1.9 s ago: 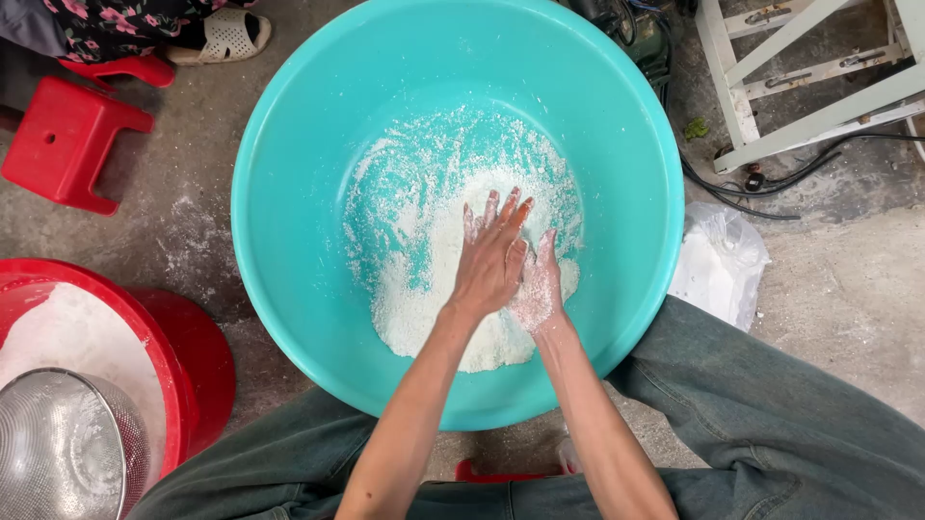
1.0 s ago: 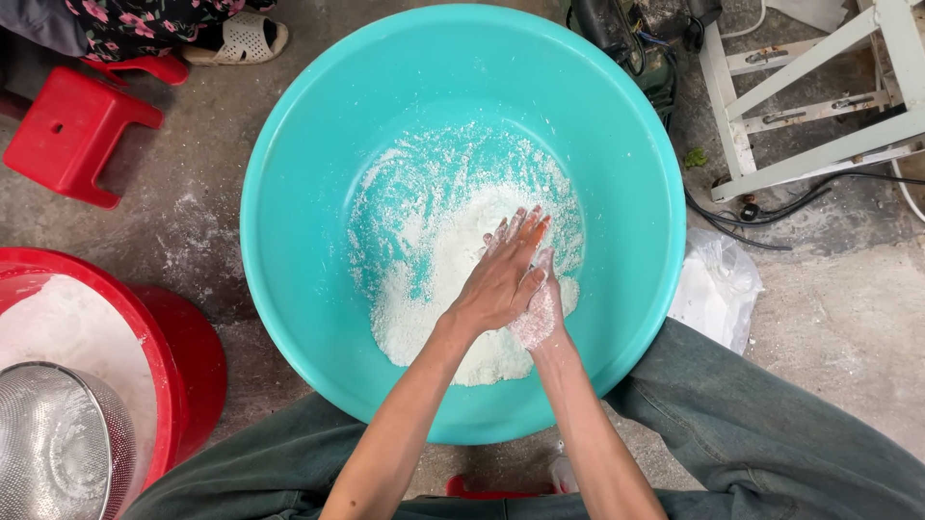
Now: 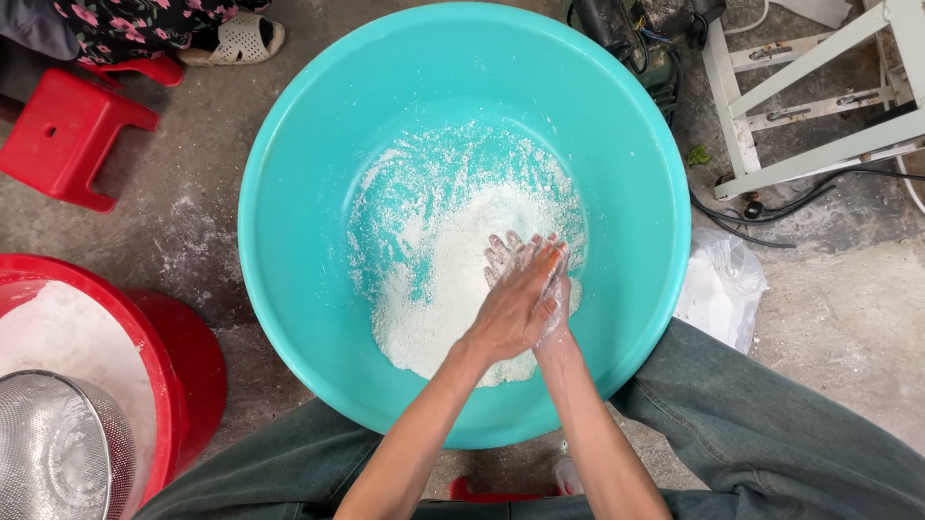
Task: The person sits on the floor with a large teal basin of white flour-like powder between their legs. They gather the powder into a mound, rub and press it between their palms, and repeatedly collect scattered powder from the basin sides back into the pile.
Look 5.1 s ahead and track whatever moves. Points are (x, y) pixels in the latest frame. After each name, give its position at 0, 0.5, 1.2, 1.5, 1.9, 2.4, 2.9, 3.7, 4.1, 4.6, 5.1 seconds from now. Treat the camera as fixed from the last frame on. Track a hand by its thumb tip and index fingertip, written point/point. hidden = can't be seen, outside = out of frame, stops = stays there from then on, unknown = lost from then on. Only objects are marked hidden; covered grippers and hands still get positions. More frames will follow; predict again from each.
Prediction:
pile of white flour-like powder: (474, 283) (475, 280) (482, 281) (480, 283) (481, 290) (483, 285) (485, 305) (486, 286) (489, 290) (486, 287) (481, 288)
left hand: (560, 301)/(563, 244) (571, 305)/(568, 245) (531, 253)/(510, 201) (526, 245)/(501, 184) (534, 247)/(518, 183) (531, 236)/(517, 196) (414, 273)/(413, 244) (461, 338)/(443, 315) (475, 272)/(479, 267) (499, 250)/(502, 221) (545, 273)/(549, 233)
right hand: (563, 255)/(525, 228) (564, 260)/(528, 231) (575, 247)/(523, 219) (547, 259)/(496, 242) (566, 264)/(515, 237) (560, 256)/(509, 239) (545, 226)/(548, 198) (526, 329)/(537, 315) (535, 270)/(527, 272) (528, 257)/(497, 244) (563, 247)/(516, 233)

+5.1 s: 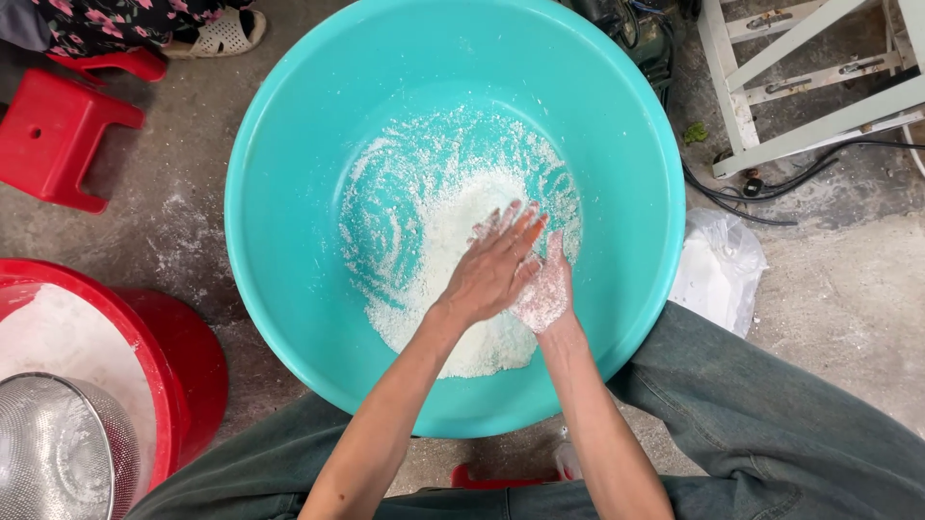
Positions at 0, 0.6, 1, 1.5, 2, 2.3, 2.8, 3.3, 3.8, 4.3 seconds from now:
left hand: (534, 257)/(538, 216) (557, 287)/(550, 233) (549, 286)/(548, 230) (521, 253)/(515, 192) (486, 246)/(482, 200) (468, 226)/(457, 179) (481, 213)/(479, 179) (422, 205)/(409, 174) (431, 359)/(423, 317) (460, 232)/(470, 227)
right hand: (552, 229)/(505, 218) (544, 245)/(497, 223) (542, 251)/(503, 229) (528, 247)/(494, 226) (550, 246)/(508, 206) (518, 258)/(475, 238) (521, 239)/(481, 228) (533, 243)/(551, 218) (527, 346)/(528, 298) (507, 239)/(505, 231)

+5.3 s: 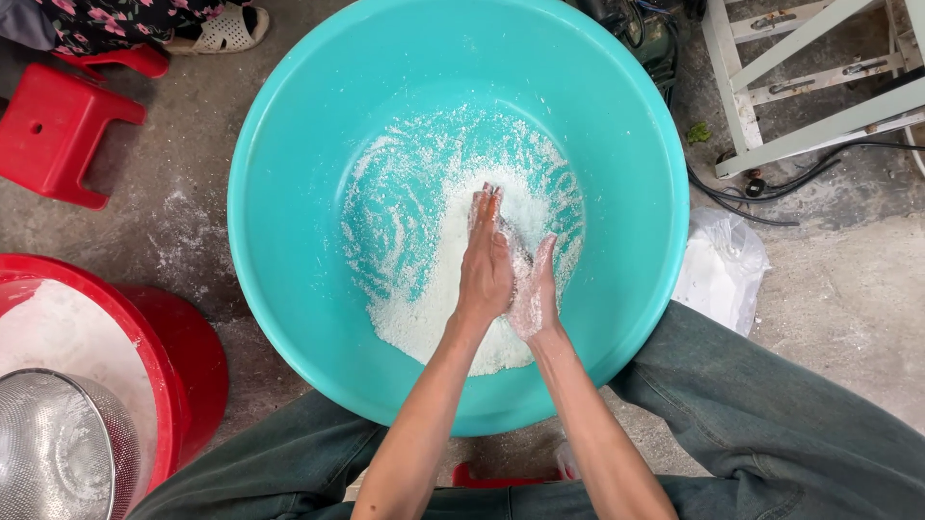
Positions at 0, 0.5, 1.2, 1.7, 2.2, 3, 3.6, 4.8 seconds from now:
left hand: (505, 238)/(502, 197) (532, 255)/(532, 201) (523, 259)/(522, 201) (476, 241)/(495, 230) (497, 256)/(492, 206) (545, 292)/(544, 228) (529, 252)/(524, 197) (449, 318)/(425, 320)
right hand: (553, 238)/(505, 221) (554, 233)/(511, 214) (551, 249)/(506, 224) (557, 233)/(507, 207) (530, 243)/(481, 232) (550, 244)/(501, 224) (542, 250)/(496, 234) (509, 320)/(508, 305)

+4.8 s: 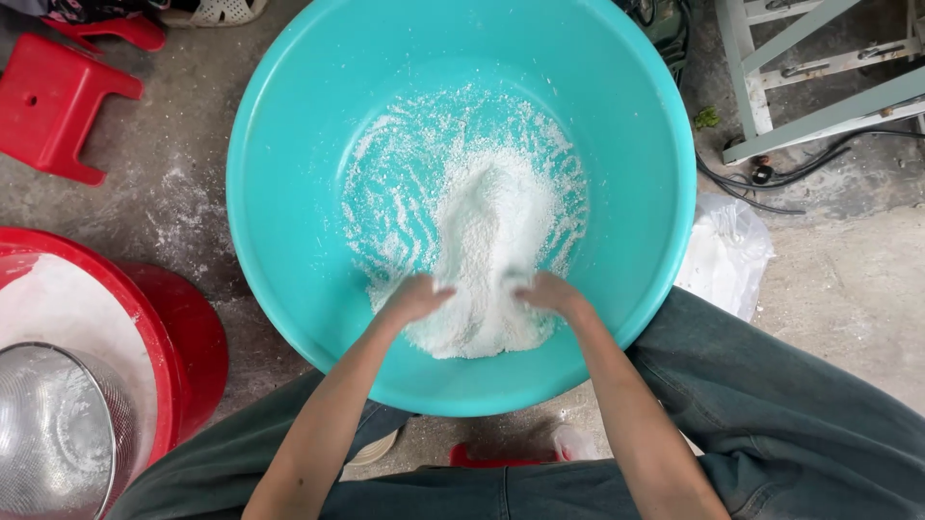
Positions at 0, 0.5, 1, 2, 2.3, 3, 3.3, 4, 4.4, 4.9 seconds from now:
pile of white flour-like powder: (487, 260) (491, 248) (492, 251) (490, 251) (490, 255) (487, 246) (482, 242) (490, 251) (492, 249) (492, 277)
left hand: (454, 293)/(430, 295) (478, 205)/(493, 182) (508, 215)/(497, 178) (548, 261)/(557, 208) (530, 237)/(537, 184) (506, 204)/(518, 158) (563, 279)/(568, 201) (525, 217)/(515, 160) (517, 195)/(509, 135) (494, 170)/(502, 150)
right hand: (514, 297)/(514, 282) (533, 221)/(505, 203) (546, 222)/(494, 215) (552, 220)/(512, 201) (539, 214)/(496, 206) (561, 217)/(524, 188) (566, 235)/(554, 195) (565, 219)/(513, 198) (568, 219)/(529, 188) (543, 199)/(547, 166)

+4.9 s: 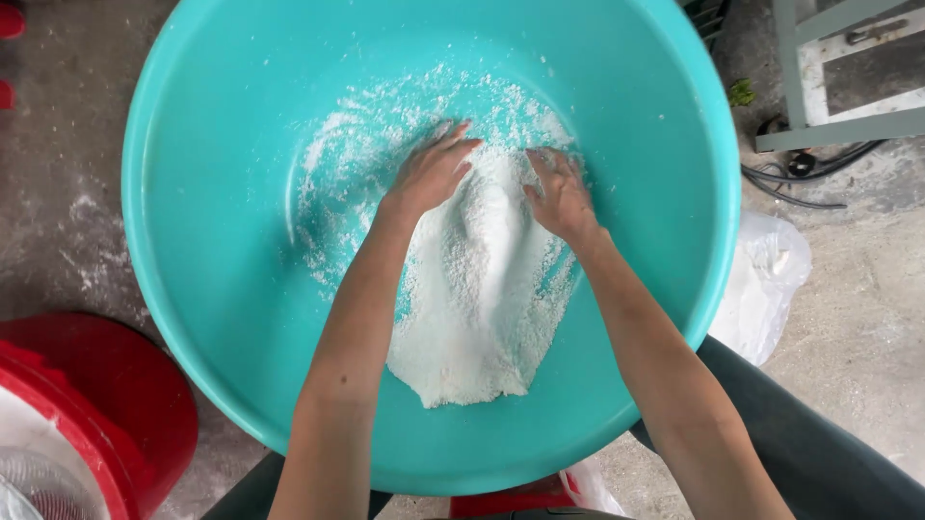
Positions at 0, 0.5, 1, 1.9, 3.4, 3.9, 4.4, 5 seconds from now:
pile of white flour-like powder: (477, 280) (476, 269) (478, 258) (478, 263) (465, 267) (469, 269) stops
left hand: (470, 165)/(477, 141) (422, 325)/(423, 292) (423, 236)/(431, 250) (512, 235)/(499, 184) (550, 291)/(538, 204) (556, 278)/(561, 197) (546, 261)/(538, 172) (548, 300)/(543, 216)
right hand: (526, 192)/(528, 155) (521, 301)/(541, 273) (548, 237)/(543, 257) (557, 218)/(495, 198) (541, 234)/(527, 191) (512, 241)/(488, 215) (516, 237)/(477, 213) (562, 224)/(516, 197)

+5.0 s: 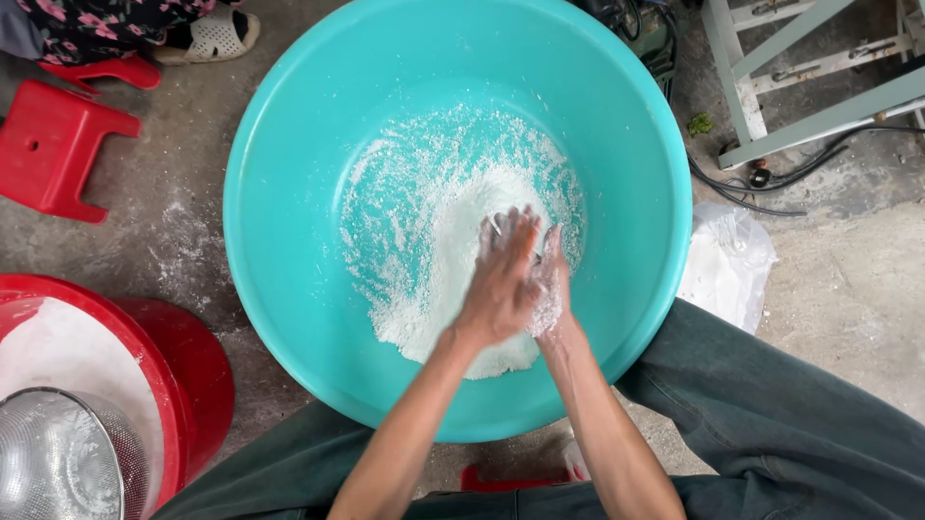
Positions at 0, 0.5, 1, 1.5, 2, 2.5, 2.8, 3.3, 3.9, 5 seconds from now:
pile of white flour-like powder: (480, 272) (473, 267) (473, 266) (484, 266) (491, 293) (481, 287) (477, 283) (476, 270) (480, 270) (465, 272)
left hand: (543, 288)/(539, 218) (555, 271)/(555, 219) (540, 273)/(524, 196) (474, 193)/(457, 157) (462, 149)/(454, 130) (421, 345)/(427, 315) (392, 313)/(366, 289) (430, 283)/(423, 293) (476, 235)/(473, 208) (504, 244)/(493, 211)
right hand: (558, 230)/(516, 209) (577, 223)/(525, 195) (561, 236)/(510, 212) (523, 243)/(482, 224) (541, 191)/(548, 167) (526, 327)/(540, 290) (534, 328)/(551, 292) (495, 310)/(498, 292) (509, 242)/(484, 221) (530, 221)/(492, 214)

